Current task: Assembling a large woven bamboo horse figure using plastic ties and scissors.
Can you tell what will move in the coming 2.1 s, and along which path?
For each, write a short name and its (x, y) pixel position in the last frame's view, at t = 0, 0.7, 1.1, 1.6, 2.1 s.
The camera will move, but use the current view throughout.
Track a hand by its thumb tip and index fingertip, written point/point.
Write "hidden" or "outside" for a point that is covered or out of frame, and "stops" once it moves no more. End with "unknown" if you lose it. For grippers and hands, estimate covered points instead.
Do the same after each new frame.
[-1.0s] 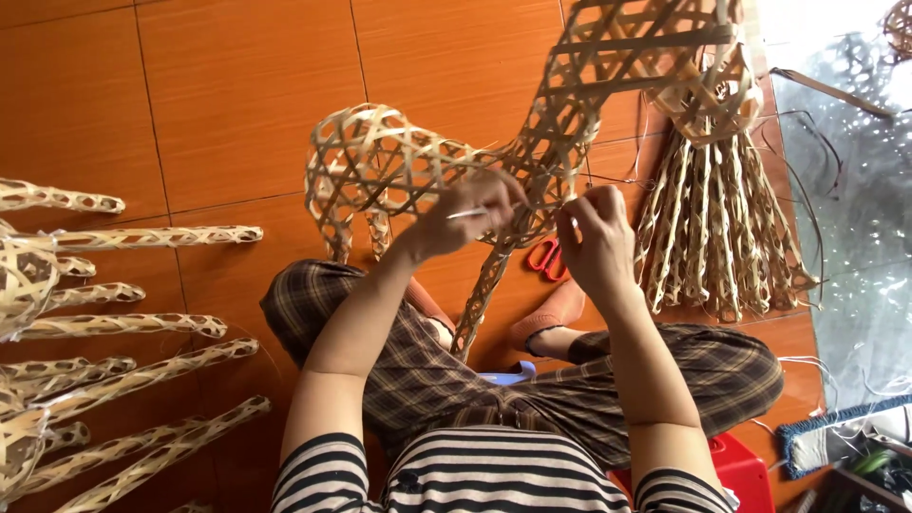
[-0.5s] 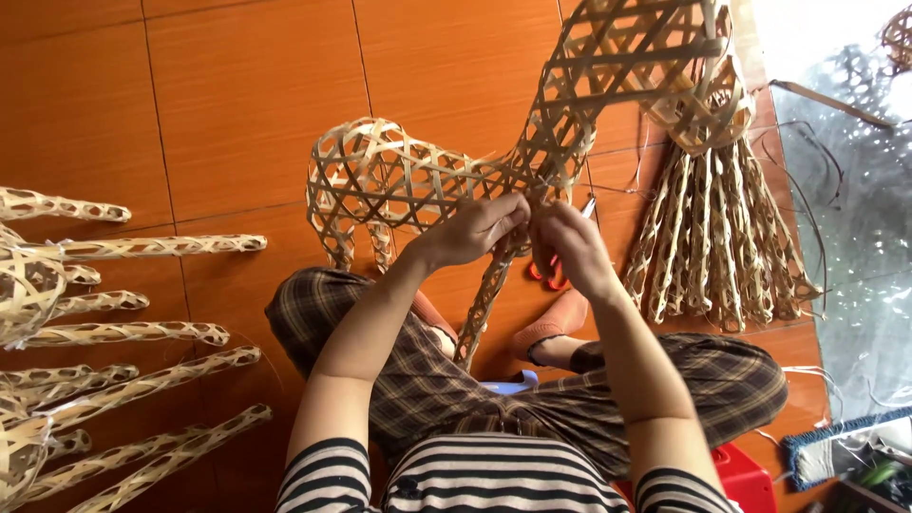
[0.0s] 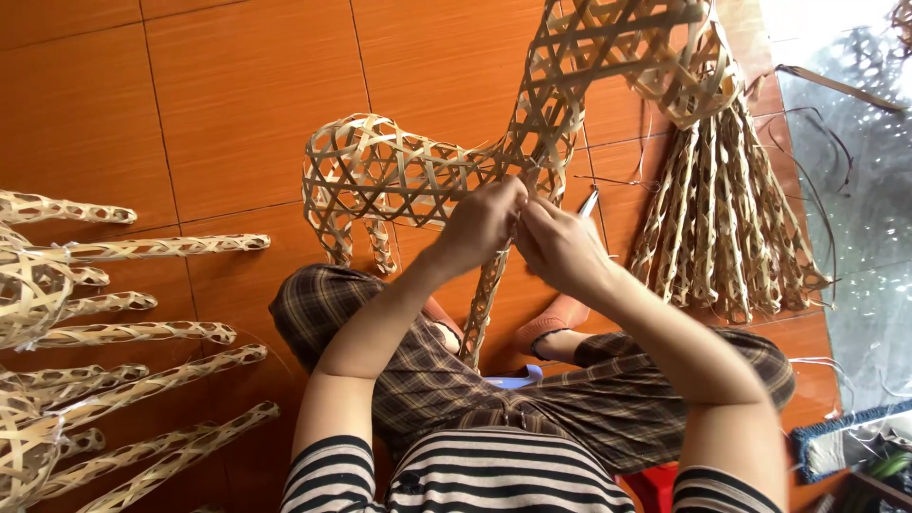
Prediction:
white plastic tie: hidden (492, 210) (516, 225) (517, 208) (517, 207)
right hand: (521, 230)/(532, 224) (538, 221)/(535, 210) (538, 219)/(532, 207) (529, 211)/(529, 198) (532, 213)/(525, 190)

